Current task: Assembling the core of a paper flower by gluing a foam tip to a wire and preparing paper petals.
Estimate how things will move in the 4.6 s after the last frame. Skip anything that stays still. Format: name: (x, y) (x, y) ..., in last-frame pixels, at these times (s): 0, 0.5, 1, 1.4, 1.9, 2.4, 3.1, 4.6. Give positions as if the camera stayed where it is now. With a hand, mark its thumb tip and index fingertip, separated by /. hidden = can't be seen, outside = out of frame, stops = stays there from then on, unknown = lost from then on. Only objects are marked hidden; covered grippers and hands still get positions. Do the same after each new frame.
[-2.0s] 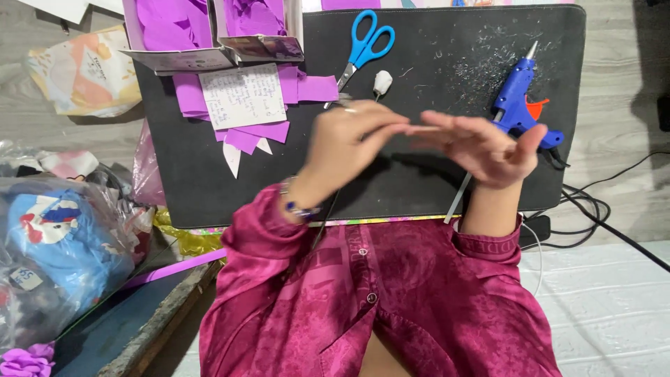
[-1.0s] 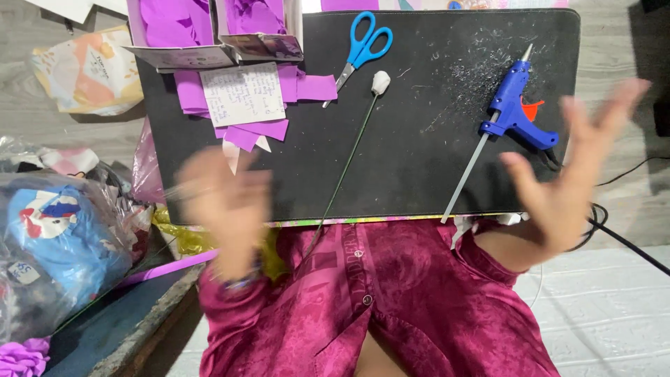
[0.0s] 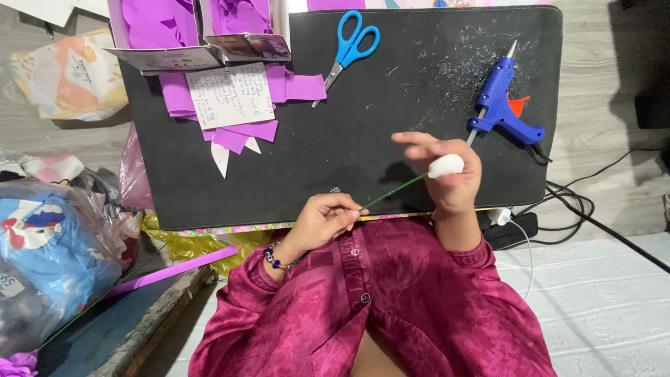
green wire stem with white foam tip: (446, 165) (410, 180) (441, 161) (415, 147) (417, 142) (409, 135) (418, 146) (369, 44)
left hand: (356, 213)/(362, 212) (360, 214)/(362, 209) (355, 218)/(359, 217) (345, 212)/(350, 213) (347, 208)/(354, 208) (344, 205)/(351, 204) (348, 209)/(356, 210) (447, 250)/(453, 164)
right hand: (467, 184)/(434, 149) (488, 114)/(457, 167) (526, 133)/(451, 119) (553, 134)/(510, 97) (497, 139)/(439, 112) (482, 160)/(433, 119) (400, 162)/(390, 149) (532, 190)/(546, 96)

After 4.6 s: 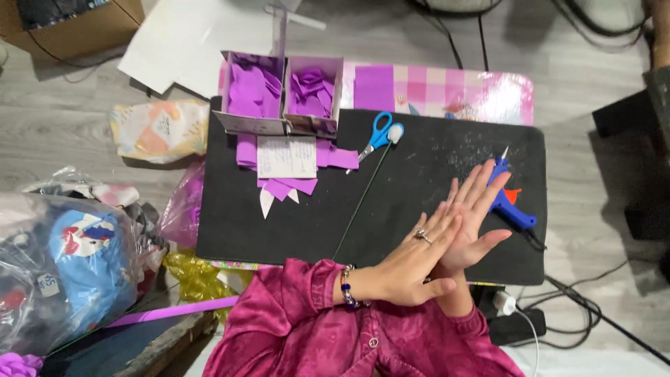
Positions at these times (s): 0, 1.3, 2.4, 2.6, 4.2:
left hand: (454, 285)/(460, 219) (429, 269)/(445, 263) (437, 251)/(458, 236) (435, 249)/(458, 237) (155, 210)/(146, 191)
right hand: (520, 241)/(527, 177) (490, 221)/(434, 187) (468, 217)/(424, 183) (468, 218)/(424, 183) (525, 307)/(479, 307)

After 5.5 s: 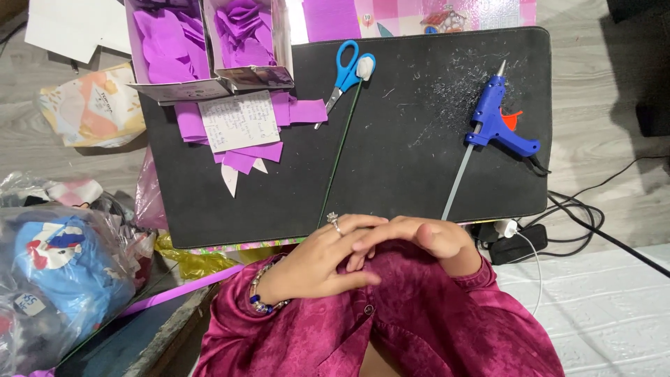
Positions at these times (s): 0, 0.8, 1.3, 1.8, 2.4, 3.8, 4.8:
green wire stem with white foam tip: (364, 68) (364, 68) (364, 68) (364, 68) (364, 68) (376, 158) (398, 153)
left hand: (375, 277)/(381, 237) (348, 214)/(351, 213) (374, 217)/(381, 197) (375, 221)/(367, 211) (299, 204)/(303, 199) (383, 204)/(385, 125) (397, 184)/(395, 141)
right hand: (433, 224)/(359, 247) (433, 177)/(363, 185) (453, 167)/(366, 168) (445, 192)/(360, 200) (511, 150)/(436, 120) (394, 185)/(384, 174) (402, 175)/(397, 161)

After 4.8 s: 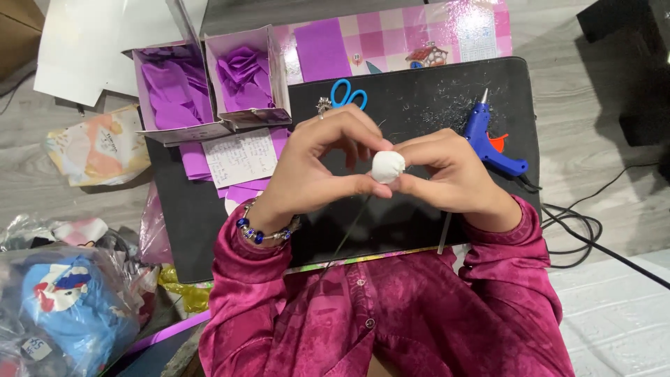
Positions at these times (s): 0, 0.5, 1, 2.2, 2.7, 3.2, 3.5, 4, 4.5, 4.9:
green wire stem with white foam tip: (387, 167) (402, 172) (431, 199) (460, 203) (444, 184) (436, 183) (441, 187) (446, 185) (437, 182) (442, 189)
left hand: (387, 194)/(382, 156) (403, 186)/(422, 152) (429, 228)/(437, 176) (443, 219)/(458, 227) (436, 207)/(449, 216) (426, 194)/(439, 219) (432, 201)/(451, 196) (432, 198)/(447, 187) (434, 204)/(443, 184) (438, 208)/(454, 191)
right hand: (392, 187)/(386, 174) (427, 177)/(436, 162) (450, 224)/(449, 192) (477, 235)/(455, 215) (450, 205)/(437, 196) (464, 208)/(427, 171) (454, 213)/(431, 189) (459, 211)/(436, 186) (444, 202)/(428, 185) (460, 193)/(442, 188)

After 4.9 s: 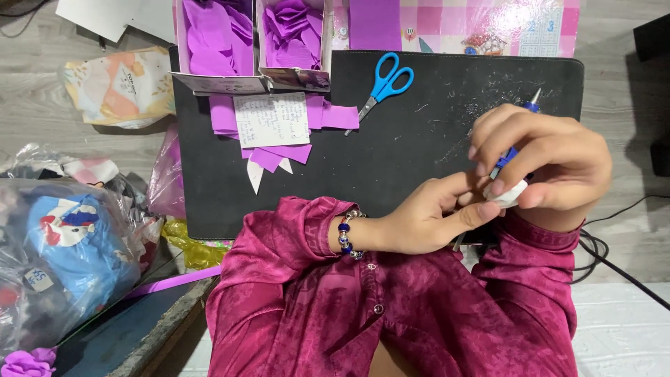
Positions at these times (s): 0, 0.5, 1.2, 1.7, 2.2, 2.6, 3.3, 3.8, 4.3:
green wire stem with white foam tip: (508, 193) (505, 185) (503, 179) (501, 182) (499, 180) (502, 162) (492, 165) (496, 180) (494, 185)
left hand: (488, 212)/(507, 195) (487, 202)/(490, 196) (487, 204)/(487, 192) (484, 205)/(481, 193) (485, 203)/(476, 197) (486, 185)/(479, 183) (473, 170)/(486, 183) (473, 191)/(484, 188) (479, 203)/(488, 187)
right hand: (522, 200)/(501, 191) (504, 226)/(515, 153) (500, 203)/(514, 165) (522, 252)/(507, 171) (504, 200)/(495, 175) (558, 174)/(544, 158) (509, 213)/(499, 157) (498, 204)/(488, 175) (501, 213)/(498, 181)

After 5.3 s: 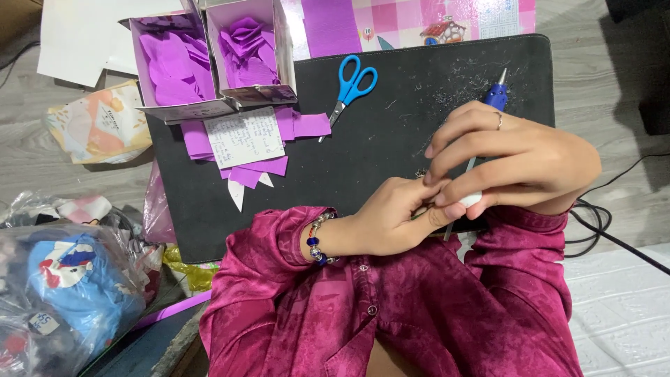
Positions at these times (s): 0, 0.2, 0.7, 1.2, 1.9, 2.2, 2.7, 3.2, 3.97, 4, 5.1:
green wire stem with white foam tip: (469, 199) (470, 199) (475, 208) (470, 200) (472, 207) (465, 209) (463, 228) (462, 217) (466, 205) (466, 204) (457, 188)
left hand: (456, 212)/(448, 217) (456, 214)/(450, 220) (463, 220)/(460, 216) (464, 208)/(467, 206) (452, 215)/(462, 208) (440, 210)/(438, 227) (441, 227)/(446, 242) (439, 219)/(438, 232) (446, 208)/(444, 224) (447, 207)/(447, 221) (427, 197)/(448, 207)
right hand: (467, 214)/(446, 204) (469, 214)/(447, 206) (474, 221)/(453, 211) (476, 217)/(455, 199) (488, 218)/(467, 207) (481, 224)/(468, 208) (487, 241)/(471, 234) (471, 231)/(464, 215) (469, 219)/(454, 205) (469, 220)/(458, 206) (480, 223)/(449, 191)

